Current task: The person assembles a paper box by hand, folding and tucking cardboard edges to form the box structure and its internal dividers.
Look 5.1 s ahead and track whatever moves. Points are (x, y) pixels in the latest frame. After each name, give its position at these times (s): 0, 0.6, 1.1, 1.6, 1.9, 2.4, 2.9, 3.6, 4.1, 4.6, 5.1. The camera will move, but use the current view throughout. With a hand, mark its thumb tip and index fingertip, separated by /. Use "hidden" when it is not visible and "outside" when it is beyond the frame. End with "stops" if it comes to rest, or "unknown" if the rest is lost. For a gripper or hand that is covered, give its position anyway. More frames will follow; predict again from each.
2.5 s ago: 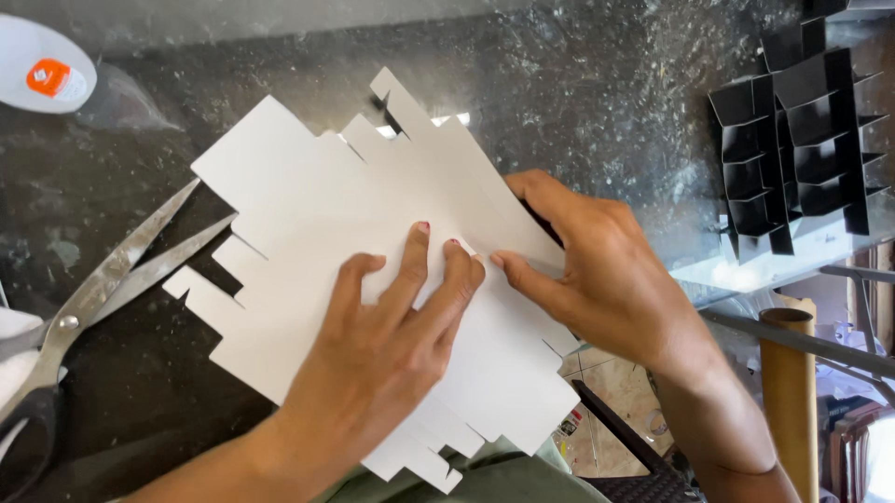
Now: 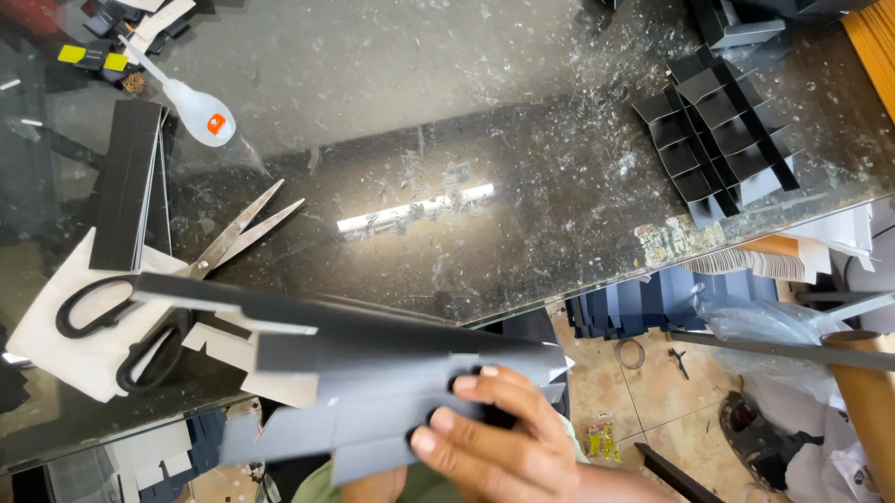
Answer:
stack of white-and-black die-cut cardboard box blanks: (392, 377) (418, 238) (429, 236) (419, 280) (419, 252) (426, 255) (417, 212) (412, 220) (417, 223) (417, 217) (429, 234)
right hand: (442, 449)/(427, 432) (484, 245)/(484, 211) (490, 245)/(496, 213) (483, 222)/(424, 109) (473, 201)/(471, 174) (486, 192)/(458, 162) (467, 166)/(451, 152) (447, 241)/(452, 180) (468, 206)/(454, 160) (464, 140)/(477, 135) (472, 151)/(472, 135)

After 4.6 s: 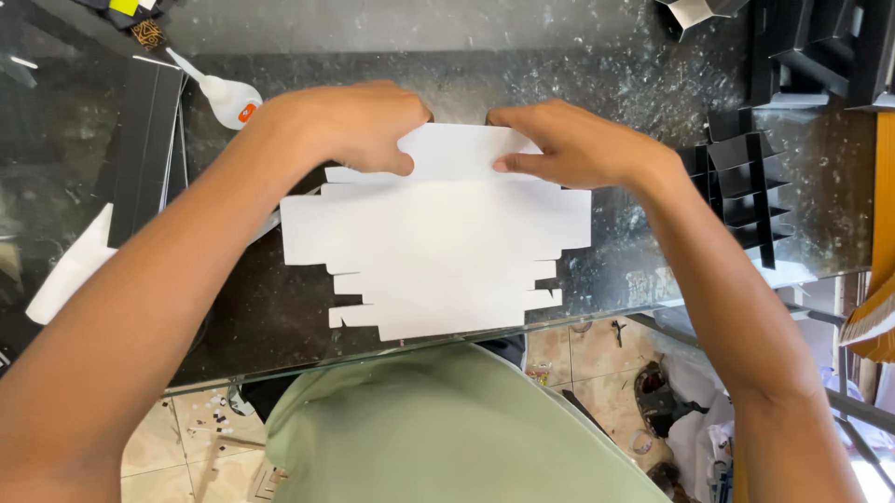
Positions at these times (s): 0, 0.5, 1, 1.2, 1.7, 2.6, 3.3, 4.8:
left hand: (402, 161)/(393, 149) (387, 161)/(401, 160) (440, 233)/(416, 174) (444, 226)/(417, 167) (406, 145)/(405, 141) (409, 134)/(417, 140) (465, 183)/(446, 138) (362, 192)/(382, 186)
right hand: (500, 161)/(514, 159) (503, 167)/(507, 149) (501, 223)/(501, 182) (486, 229)/(496, 179) (494, 153)/(512, 148) (498, 152)/(494, 151) (468, 201)/(474, 159) (479, 160)/(460, 161)

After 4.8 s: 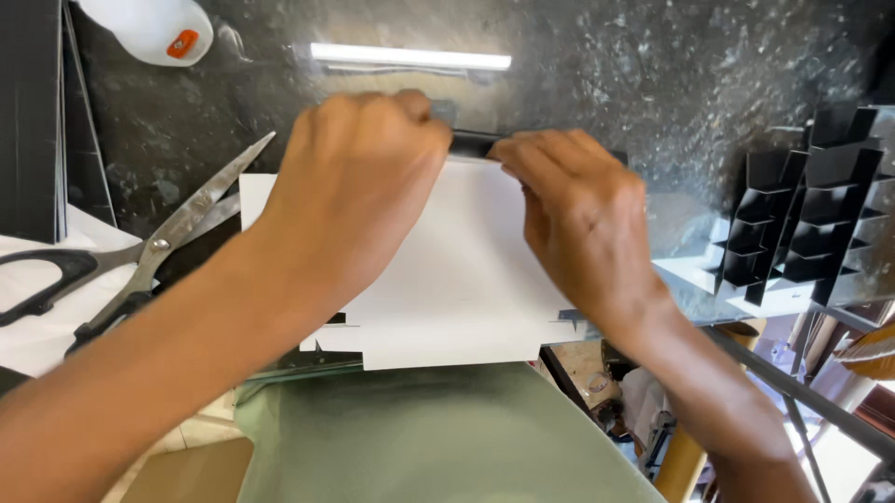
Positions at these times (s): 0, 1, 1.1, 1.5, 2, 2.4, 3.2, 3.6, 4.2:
stack of white-and-black die-cut cardboard box blanks: (445, 245) (435, 242) (433, 243) (429, 258) (582, 178) (507, 212) (484, 243) (486, 252) (495, 240)
left hand: (355, 173)/(384, 175) (434, 136)/outside (437, 128)/(367, 5) (459, 146)/(393, 61) (468, 228)/(393, 110) (539, 121)/(548, 58) (522, 145)/(504, 130) (507, 158)/(551, 66) (489, 109)/(512, 147)
right hand: (523, 156)/(497, 156) (499, 157)/(515, 66) (495, 155)/(509, 71) (491, 188)/(516, 164) (687, 195)/(679, 153) (595, 181)/(612, 142) (560, 184)/(584, 182) (545, 166)/(574, 166) (594, 217)/(666, 172)

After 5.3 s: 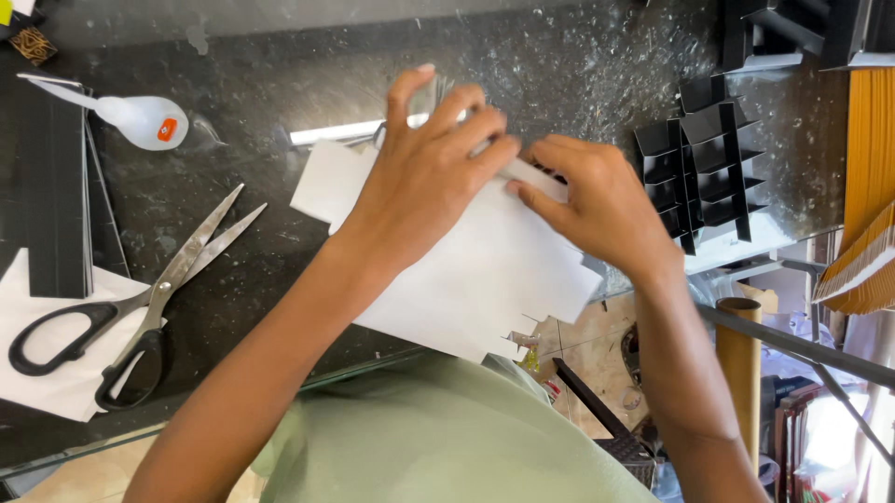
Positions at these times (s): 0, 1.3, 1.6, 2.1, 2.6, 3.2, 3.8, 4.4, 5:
stack of white-and-black die-cut cardboard box blanks: (447, 240) (414, 219) (422, 226) (427, 236) (427, 247) (420, 257) (417, 252) (416, 254) (415, 243)
left hand: (476, 157)/(493, 148) (380, 180)/(364, 157) (382, 196)/(368, 143) (388, 193)/(401, 147) (356, 195)/(395, 146) (361, 181)/(385, 186) (461, 273)/(430, 197) (457, 271)/(429, 201) (397, 186)/(408, 162)
right hand: (512, 185)/(526, 173) (555, 335)/(526, 292) (504, 177)/(490, 57) (504, 183)/(486, 133) (502, 194)/(500, 152) (507, 197)/(502, 194) (467, 273)/(478, 206) (460, 244)/(465, 198) (477, 188)/(476, 171)

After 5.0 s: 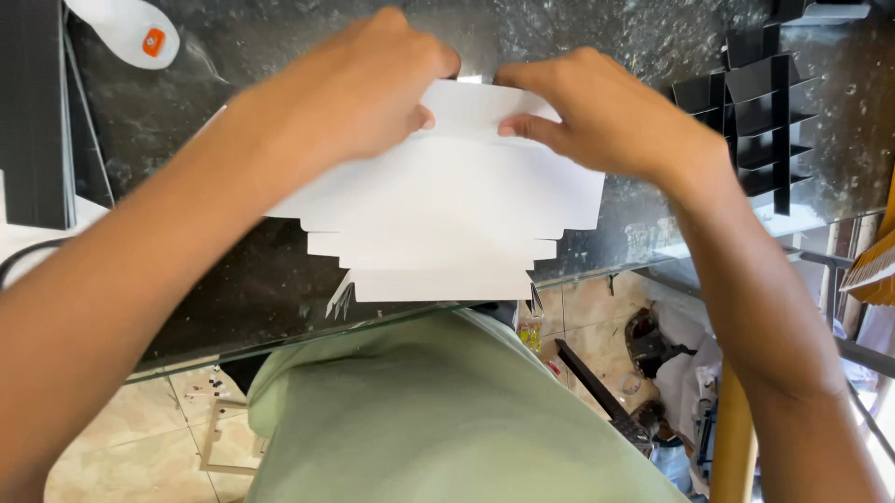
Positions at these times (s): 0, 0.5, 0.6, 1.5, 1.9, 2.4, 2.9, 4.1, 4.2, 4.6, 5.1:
stack of white-and-black die-cut cardboard box blanks: (431, 193) (437, 182) (430, 203) (427, 201) (428, 207) (431, 219) (415, 203) (415, 213) (416, 212) (420, 228) (412, 214)
left hand: (413, 127)/(427, 100) (366, 78)/(391, 81) (371, 86)/(396, 101) (404, 128)/(408, 102) (373, 96)/(365, 108) (355, 106)/(385, 125) (411, 159)/(398, 116) (370, 145)/(382, 147) (357, 156)/(379, 152) (360, 150)/(360, 106) (443, 182)/(448, 85)
right hand: (502, 132)/(502, 114) (501, 114)/(510, 89) (515, 103)/(519, 114) (496, 144)/(503, 119) (496, 115)/(495, 87) (518, 116)/(514, 137) (475, 197)/(490, 149) (462, 158)/(451, 145) (464, 150)/(450, 143) (456, 159)/(474, 111) (445, 139)/(473, 74)

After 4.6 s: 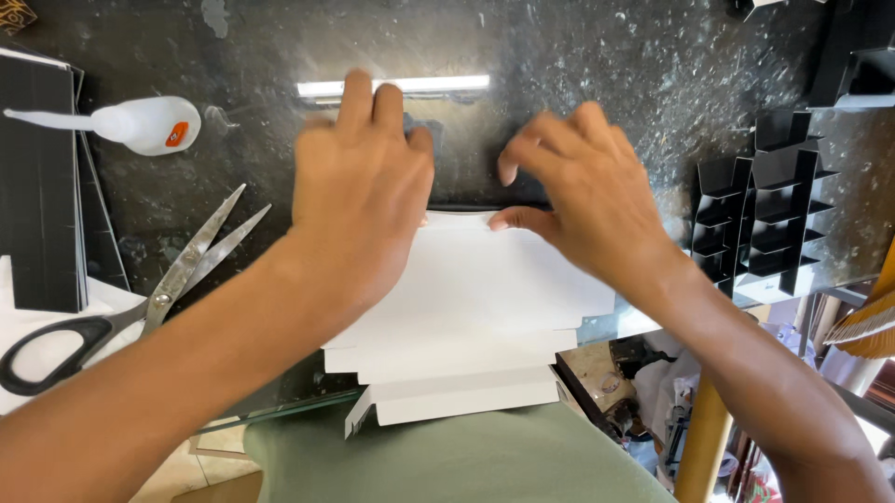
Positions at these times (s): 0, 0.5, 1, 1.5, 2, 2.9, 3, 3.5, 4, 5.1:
stack of white-and-black die-cut cardboard box blanks: (447, 296) (443, 291) (437, 311) (447, 297) (454, 277) (456, 281) (453, 286) (424, 293) (412, 290) (437, 247)
left hand: (388, 208)/(392, 165) (477, 258)/(495, 172) (365, 240)/(393, 218) (366, 231)/(347, 193) (369, 206)/(360, 190) (431, 203)/(446, 182) (432, 206)/(447, 185) (355, 222)/(353, 216) (325, 302)/(317, 280) (410, 407)/(390, 413)
right hand: (489, 227)/(512, 180) (482, 214)/(516, 144) (493, 231)/(486, 183) (457, 198)/(454, 183) (455, 218)/(447, 211) (540, 215)/(571, 161) (536, 204)/(573, 170) (543, 305)/(583, 233) (476, 448)/(452, 417) (441, 385)/(423, 413)

